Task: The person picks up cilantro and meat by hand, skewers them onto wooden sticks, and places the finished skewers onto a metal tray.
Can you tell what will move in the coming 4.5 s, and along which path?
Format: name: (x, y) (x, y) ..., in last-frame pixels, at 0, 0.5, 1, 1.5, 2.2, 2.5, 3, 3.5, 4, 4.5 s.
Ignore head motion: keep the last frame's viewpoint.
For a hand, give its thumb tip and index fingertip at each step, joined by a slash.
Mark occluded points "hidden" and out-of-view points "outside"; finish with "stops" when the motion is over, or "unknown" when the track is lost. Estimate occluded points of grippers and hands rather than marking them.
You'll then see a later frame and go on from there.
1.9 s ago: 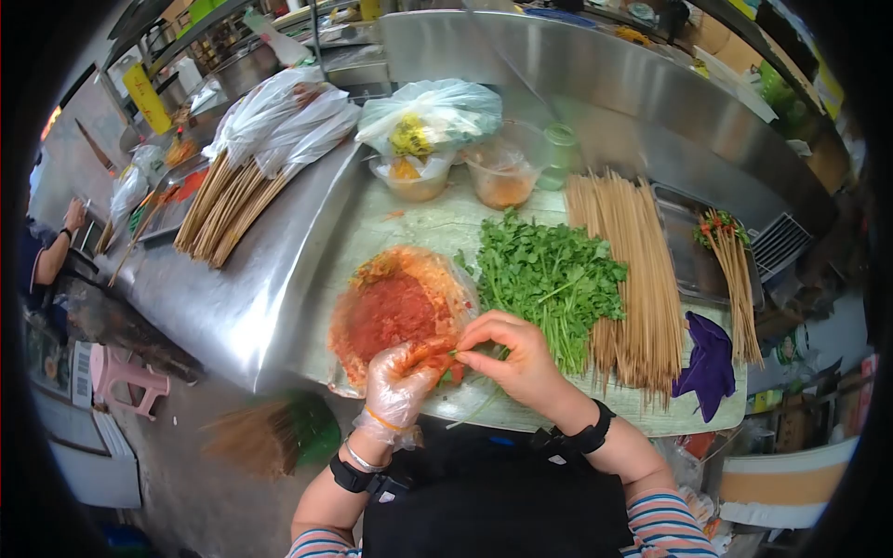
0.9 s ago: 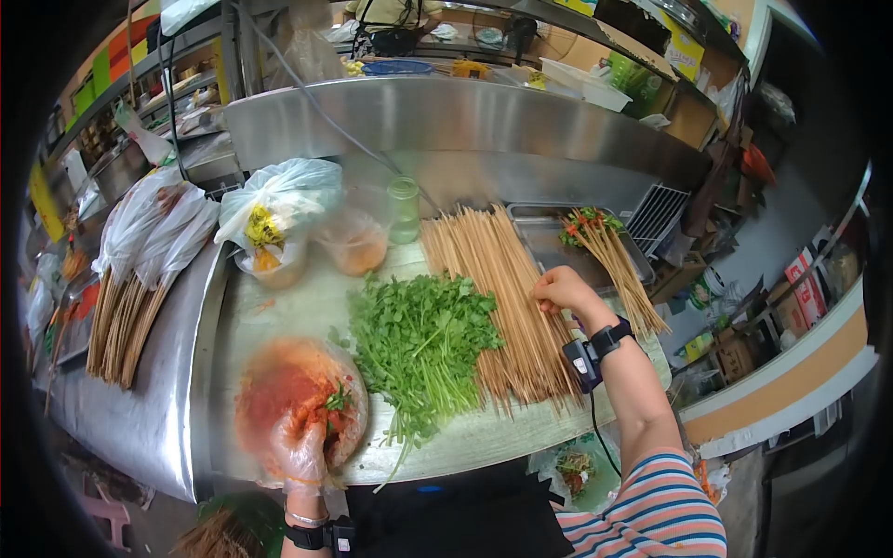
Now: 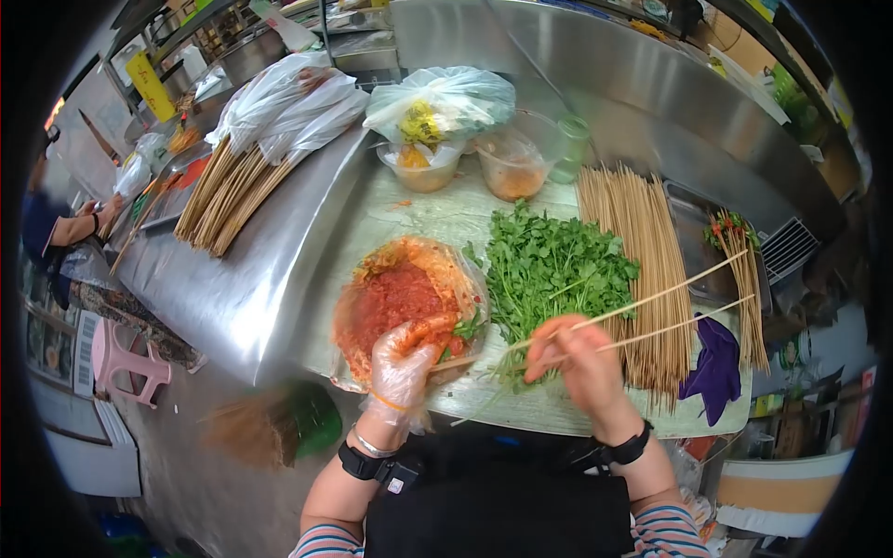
pair of wooden skewers: (614, 325) (621, 296) (618, 282) (608, 362) (569, 432) (553, 434) (537, 355) (754, 270) hidden hidden
cilantro sprig: (466, 331) (455, 360) (463, 335) (435, 307) (427, 300) (417, 297) (634, 230) (744, 196) hidden hidden
piece of red marinated meat: (441, 335) (451, 343) (450, 345) (432, 327) (420, 320) (413, 316) (394, 300) (739, 197) hidden hidden
left hand: (437, 346)/(447, 321) (448, 351)/(459, 325) (439, 338)/(454, 326) (409, 324)/(423, 307) (407, 325)/(412, 305) (404, 324)/(404, 301) (373, 310)/(368, 284) (385, 309)/(382, 287) (392, 314)/(386, 292) (403, 321)/(399, 297)
right hand: (564, 330)/(540, 338) (580, 295)/(558, 302) (573, 284)/(550, 292) (569, 346)/(546, 341) (495, 382)/(497, 373) (484, 384)/(484, 375) (524, 355)/(514, 351) (763, 278)/(757, 267) (733, 265)/(726, 262) (577, 298)/(574, 285)

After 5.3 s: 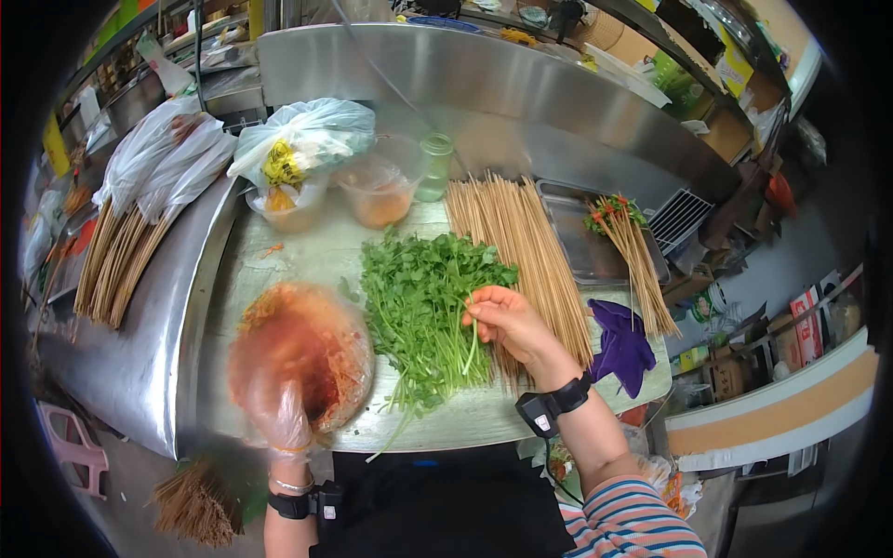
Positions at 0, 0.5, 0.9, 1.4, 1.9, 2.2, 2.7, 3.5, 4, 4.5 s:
cilantro sprig: (474, 310) (496, 286) (470, 309) (412, 386) (413, 407) (407, 388) (380, 387) (406, 411) (422, 420) (420, 421)
left hand: (288, 375)/(284, 354) (288, 377)/(283, 355) (292, 377)/(288, 355) (389, 392)/(387, 372) (405, 415)/(423, 408) (377, 398)/(386, 381) (345, 383)/(352, 371) (323, 420)/(324, 407) (279, 392)/(270, 386) (302, 406)/(298, 394)
right hand: (474, 307)/(471, 302) (487, 299)/(478, 293) (471, 320)/(465, 327) (423, 379)/(424, 369) (422, 379)/(413, 370) (427, 381)/(417, 368) (405, 396)/(393, 363) (422, 412)/(419, 400) (438, 424)/(429, 414) (438, 423)/(429, 414)

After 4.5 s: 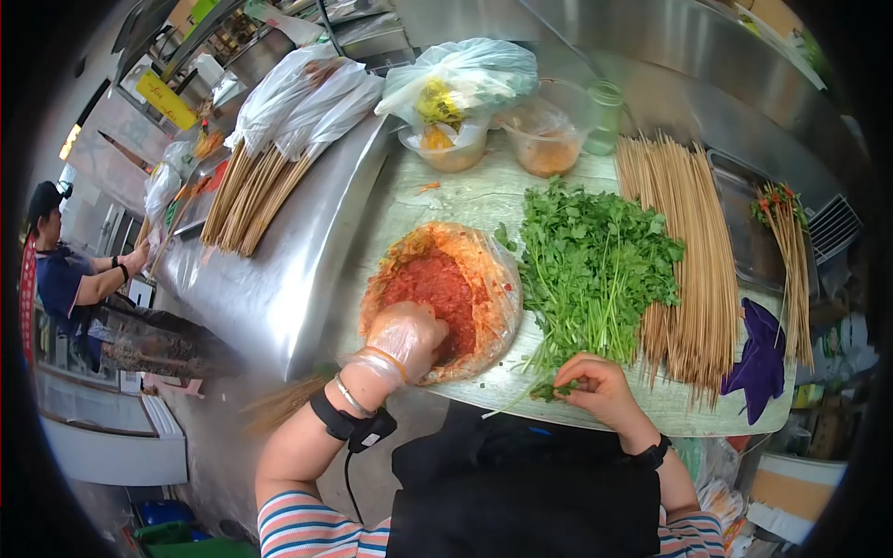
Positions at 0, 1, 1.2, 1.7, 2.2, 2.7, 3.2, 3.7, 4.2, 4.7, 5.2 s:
left hand: (433, 350)/(431, 338) (402, 312)/(406, 302) (416, 339)/(424, 320) (381, 314)/(380, 308) (424, 346)/(428, 338) (403, 320)/(397, 311) (399, 290)/(405, 283) (397, 299)/(410, 286) (402, 294)/(409, 288) (409, 300)/(419, 285) (417, 284)/(423, 275)

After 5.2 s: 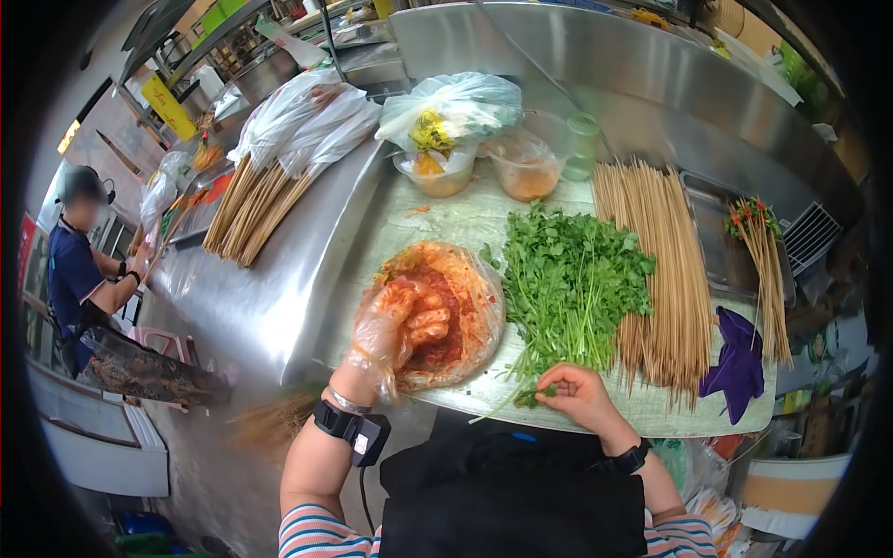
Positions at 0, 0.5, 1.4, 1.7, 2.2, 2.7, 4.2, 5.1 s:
pair of wooden skewers: hidden hidden hidden hidden hidden hidden (557, 319) (585, 303)
cilantro sprig: (532, 396) (533, 396) (534, 397) (532, 396) (446, 342) (452, 320) (414, 294) (444, 311)
piece of red marinated meat: (402, 296) (405, 305) (401, 306) (396, 304) (420, 331) (428, 325) (399, 310) (423, 310)
left hand: (410, 294)/(416, 286) (414, 306)/(424, 291) (411, 311)/(421, 302) (405, 307)/(409, 299) (420, 331)/(434, 325) (433, 333)/(438, 318) (403, 306)/(402, 286) (425, 318)/(427, 297)
right hand: (542, 400)/(542, 390) (542, 400)/(543, 390) (542, 401)/(542, 392) (542, 399)/(542, 389) (470, 341)/(458, 331) (473, 325)/(473, 311) (541, 321)/(534, 317) (528, 292)/(504, 310)

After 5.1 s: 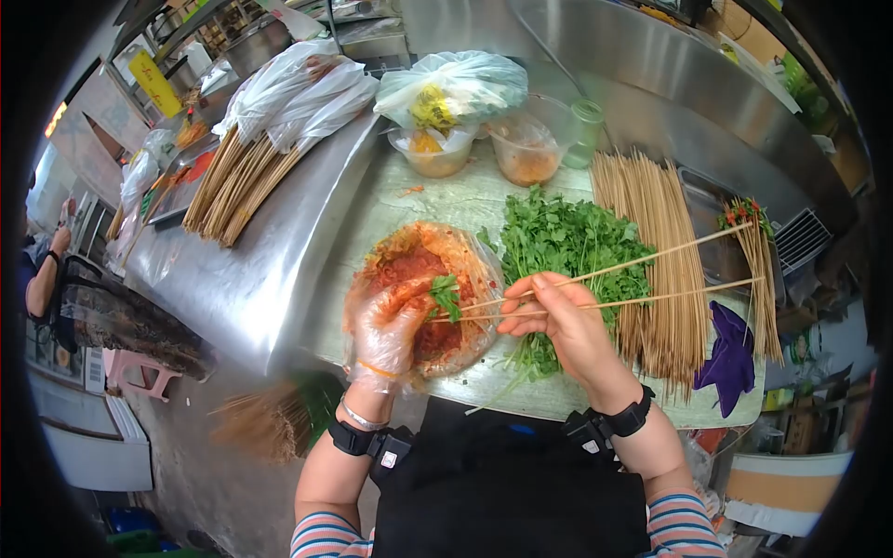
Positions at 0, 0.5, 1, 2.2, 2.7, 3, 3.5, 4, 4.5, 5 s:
pair of wooden skewers: (600, 290) (597, 321) (564, 402) (570, 407) (555, 406) (540, 422) (583, 401) (604, 375) (606, 314) (582, 300)
cilantro sprig: (445, 296) (446, 295) (452, 298) (422, 279) (420, 278) (433, 284) (446, 295) (427, 285) (439, 286) (440, 287)
left hand: (425, 303)/(427, 281) (424, 302)/(432, 282) (428, 305)/(438, 286) (406, 289)/(406, 268) (407, 290)/(406, 272) (417, 296)/(416, 278) (428, 303)/(431, 281) (413, 291)/(410, 271) (418, 295)/(420, 272) (420, 295)/(424, 275)
right hand: (542, 277)/(514, 296) (508, 311)/(495, 322) (476, 364)/(477, 360) (514, 368)/(501, 361) (498, 370)/(489, 359) (487, 377)/(482, 363) (496, 344)/(494, 338) (523, 336)/(510, 338) (552, 291)/(525, 305) (536, 294)/(517, 314)

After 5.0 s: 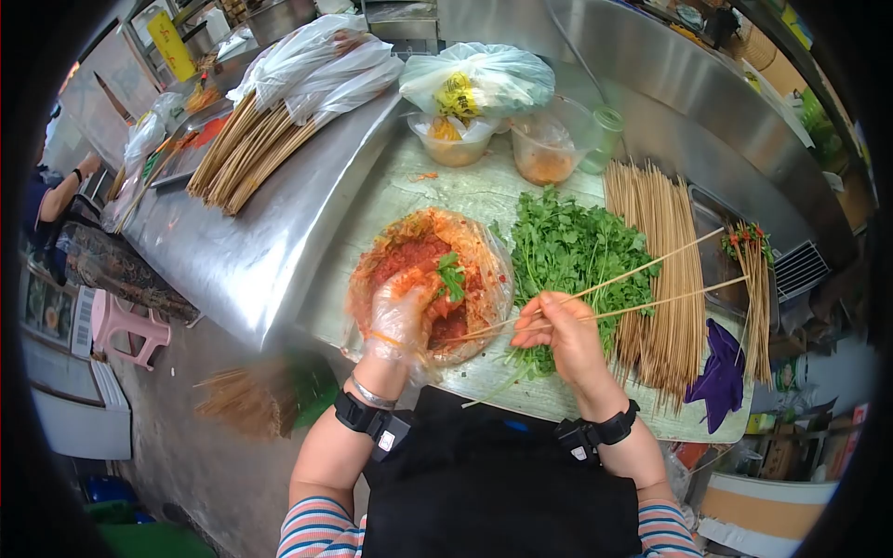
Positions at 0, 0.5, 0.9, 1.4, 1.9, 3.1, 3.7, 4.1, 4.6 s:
pair of wooden skewers: (593, 303) (611, 278) (609, 273) (625, 263) (633, 289) (549, 408) (544, 355) (694, 317) hidden
cilantro sprig: (451, 276) (468, 306) (472, 302) (468, 293) (457, 282) (439, 268) (447, 270) (623, 203) hidden
piece of red marinated meat: (431, 285) (447, 299) (451, 292) (456, 301) (445, 289) (425, 282) (429, 278) hidden hidden
left hand: (430, 282)/(435, 262) (445, 305)/(456, 284) (445, 303)/(450, 274) (446, 303)/(457, 288) (432, 296)/(442, 280) (415, 277)/(423, 258) (425, 280)/(430, 263) (400, 272)/(387, 233) (407, 277)/(396, 250)
right hand: (549, 292)/(528, 310) (599, 257)/(575, 265) (584, 255)/(561, 267) (569, 254)/(549, 269) (587, 268)/(559, 282) (487, 354)/(484, 341) (461, 317)/(458, 303) (706, 329)/(696, 313) (759, 294)/(746, 286)

